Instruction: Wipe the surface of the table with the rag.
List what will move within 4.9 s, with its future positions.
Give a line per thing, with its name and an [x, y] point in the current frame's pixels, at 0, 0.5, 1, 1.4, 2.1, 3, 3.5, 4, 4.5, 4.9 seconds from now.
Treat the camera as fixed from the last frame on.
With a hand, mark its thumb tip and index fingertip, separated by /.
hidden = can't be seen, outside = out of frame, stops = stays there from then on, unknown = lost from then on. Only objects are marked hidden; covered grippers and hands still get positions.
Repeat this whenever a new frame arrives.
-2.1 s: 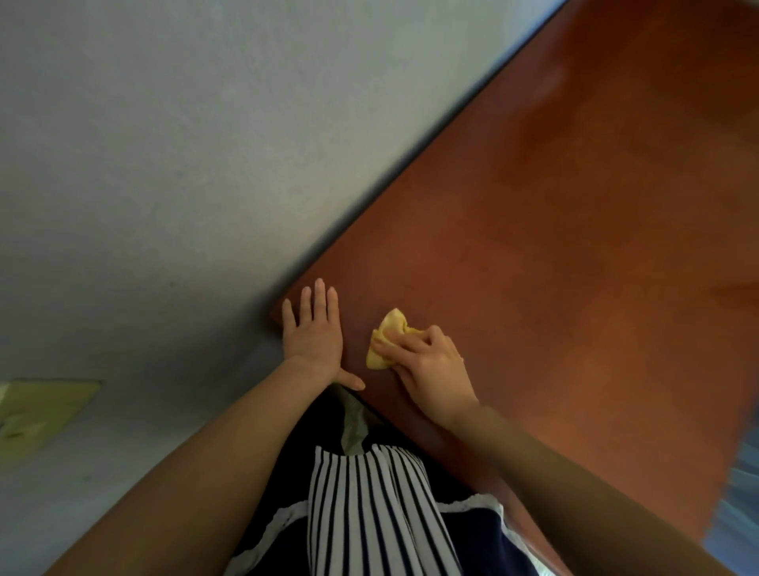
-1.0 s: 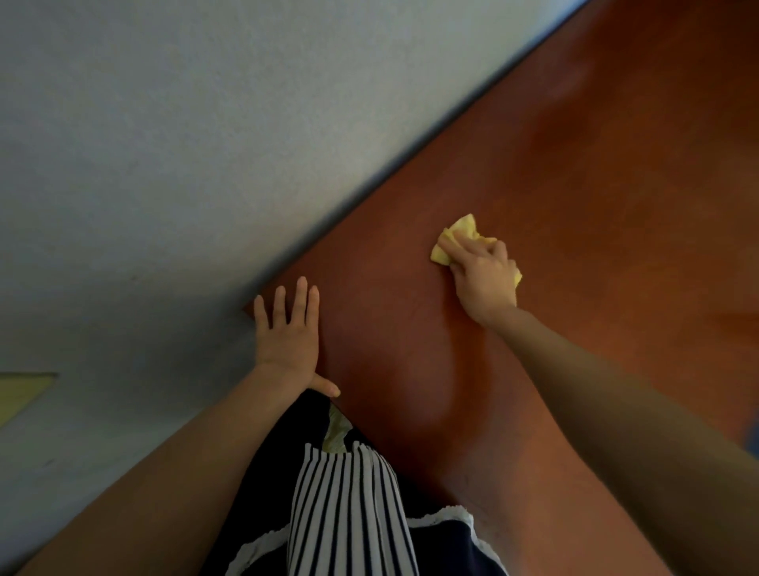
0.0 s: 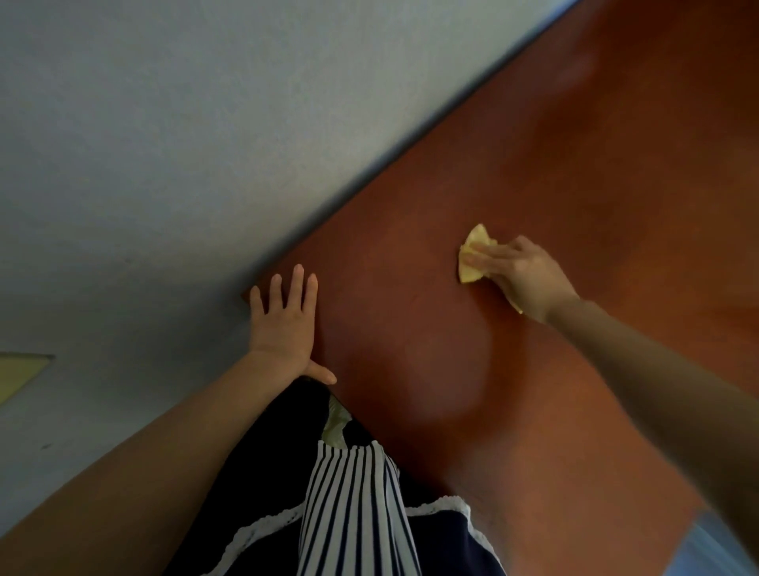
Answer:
yellow rag: [483, 259] [461, 155] [375, 250] [430, 309] [471, 181] [415, 312] [422, 183] [325, 255] [360, 383] [283, 336]
left hand: [335, 381]/[309, 271] [335, 382]/[308, 272] [331, 382]/[303, 271] [331, 382]/[304, 272] [334, 382]/[306, 272] [334, 383]/[304, 273] [336, 380]/[304, 271] [321, 366]/[281, 298] [274, 347]/[243, 304] [245, 354]/[220, 317]
right hand: [487, 270]/[464, 254] [458, 160]/[446, 142] [360, 268]/[340, 255] [443, 328]/[417, 321] [461, 184]/[446, 162] [439, 334]/[408, 330] [426, 189]/[411, 177] [327, 263]/[301, 248] [385, 404]/[342, 417] [299, 345]/[273, 353]

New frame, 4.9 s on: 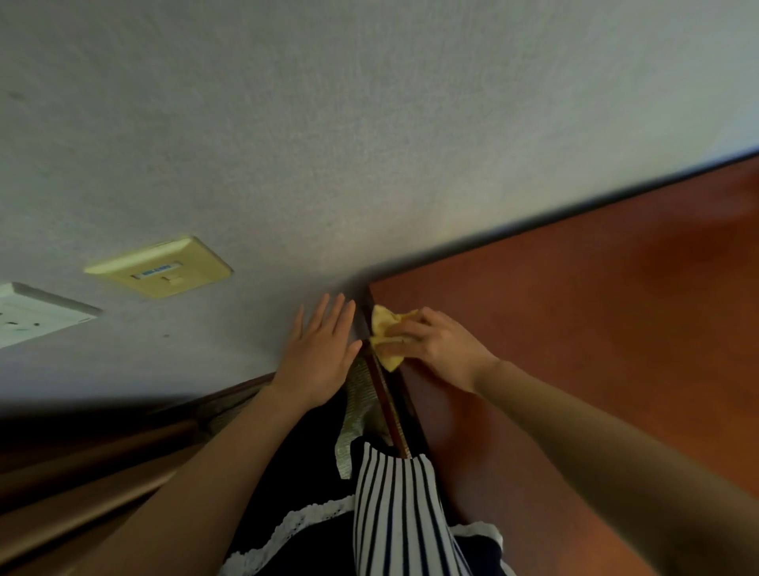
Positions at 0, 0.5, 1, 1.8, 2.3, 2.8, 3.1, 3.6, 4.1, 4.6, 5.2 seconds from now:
yellow rag: [394, 334] [406, 323] [515, 302] [439, 282] [475, 417] [576, 351] [626, 281] [582, 353] [516, 485] [633, 367] [624, 357]
left hand: [357, 335]/[348, 294] [393, 355]/[363, 283] [411, 366]/[385, 270] [410, 363]/[386, 269] [438, 382]/[454, 284] [454, 398]/[477, 299] [452, 400]/[473, 299] [453, 395]/[479, 297] stops
right hand: [405, 348]/[379, 344] [399, 355]/[382, 331] [532, 323]/[505, 302] [427, 295]/[412, 268] [476, 444]/[447, 419] [600, 376]/[565, 351] [635, 304]/[615, 271] [578, 377]/[557, 340] [517, 531]/[497, 509] [642, 387]/[619, 362] [610, 357]/[604, 332]

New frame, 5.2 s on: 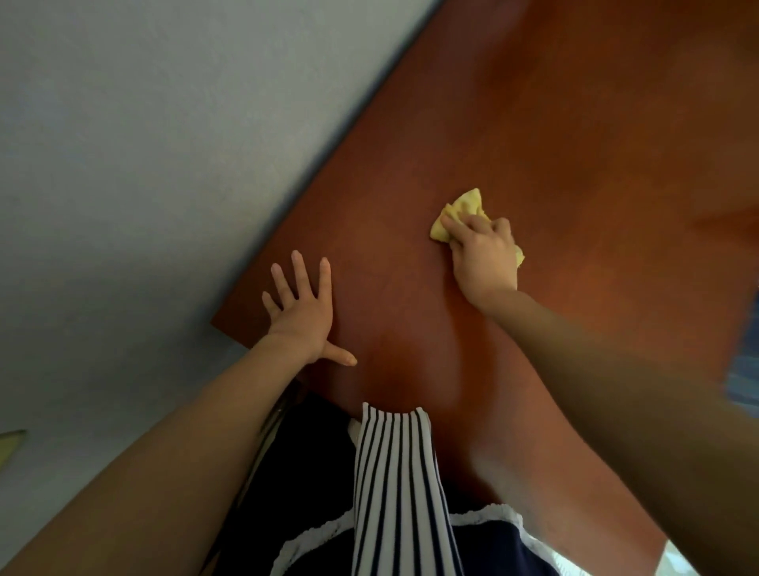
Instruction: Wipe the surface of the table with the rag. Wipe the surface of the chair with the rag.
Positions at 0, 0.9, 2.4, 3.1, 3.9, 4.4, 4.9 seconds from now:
yellow rag: [470, 223] [398, 372] hidden hidden hidden hidden hidden
left hand: [354, 365]/[321, 260] [364, 370]/[399, 291] unknown
right hand: [459, 233]/[444, 212] [392, 390]/[387, 359] unknown

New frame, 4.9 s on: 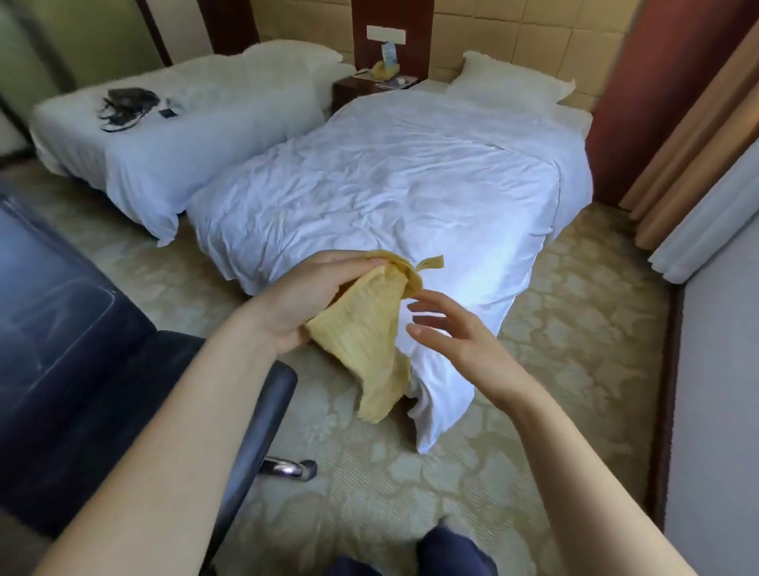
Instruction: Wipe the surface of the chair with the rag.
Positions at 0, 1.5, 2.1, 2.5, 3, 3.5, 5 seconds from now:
yellow rag: [368, 330] [140, 314] [80, 269] [176, 367] [197, 398] [201, 389] [248, 405]
left hand: [391, 269]/[408, 276] [108, 338]/[92, 304] [16, 258]/[32, 259] [116, 373]/[119, 376] [145, 444]/[142, 440] [157, 525]/[135, 534] [156, 516]/[122, 539]
right hand: [407, 327]/[400, 297] [149, 286]/[151, 279] [80, 224]/[63, 226] [160, 357]/[163, 382] [189, 381]/[182, 402] [197, 387]/[189, 386] [255, 422]/[236, 422]

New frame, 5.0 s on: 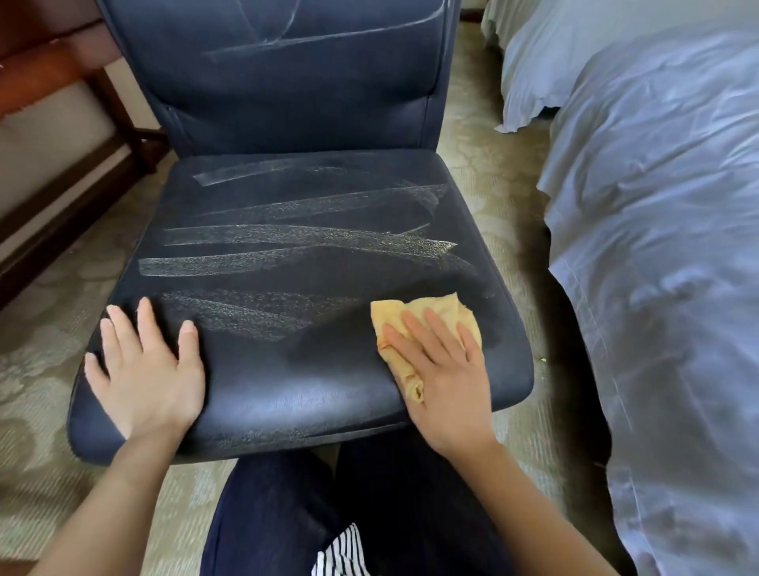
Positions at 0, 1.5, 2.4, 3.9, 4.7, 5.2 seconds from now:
yellow rag: [425, 336] [393, 346] [391, 385] [511, 232] [299, 377] [193, 273]
left hand: [180, 323]/[139, 301] [191, 357]/[159, 329] [198, 362]/[159, 332] [209, 371]/[182, 338] [162, 370]/[163, 325] [119, 347]/[113, 313]
right hand: [404, 374]/[384, 336] [368, 377]/[354, 337] [346, 414]/[349, 367] [503, 237]/[509, 220] [300, 424]/[261, 401] [164, 295]/[156, 284]

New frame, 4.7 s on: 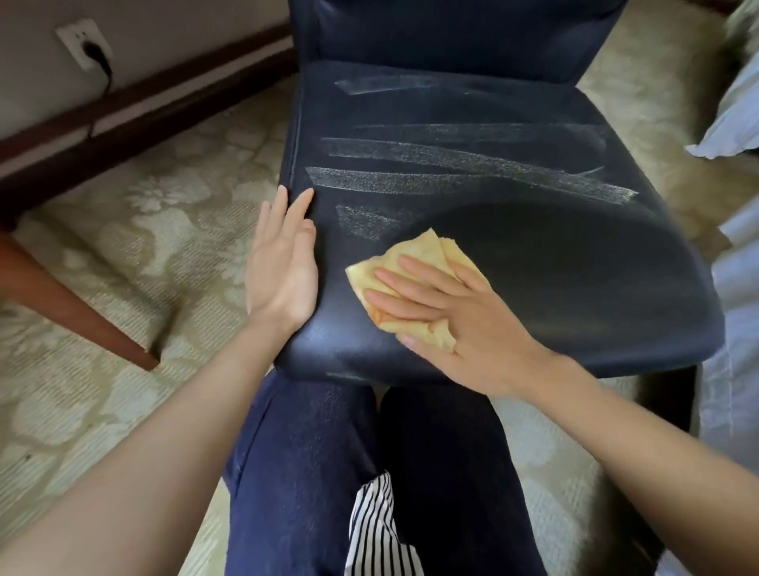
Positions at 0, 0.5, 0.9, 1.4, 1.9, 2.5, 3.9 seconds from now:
yellow rag: [415, 285] [346, 148] [335, 148] [286, 203] [237, 257] [339, 137] [419, 170]
left hand: [298, 220]/[309, 182] [268, 183]/[272, 153] [404, 318]/[414, 262] [398, 320]/[406, 264] [395, 323]/[401, 261] [394, 329]/[396, 256] [417, 334]/[420, 273]
right hand: [398, 329]/[370, 290] [316, 157]/[309, 146] [316, 173]/[301, 143] unknown

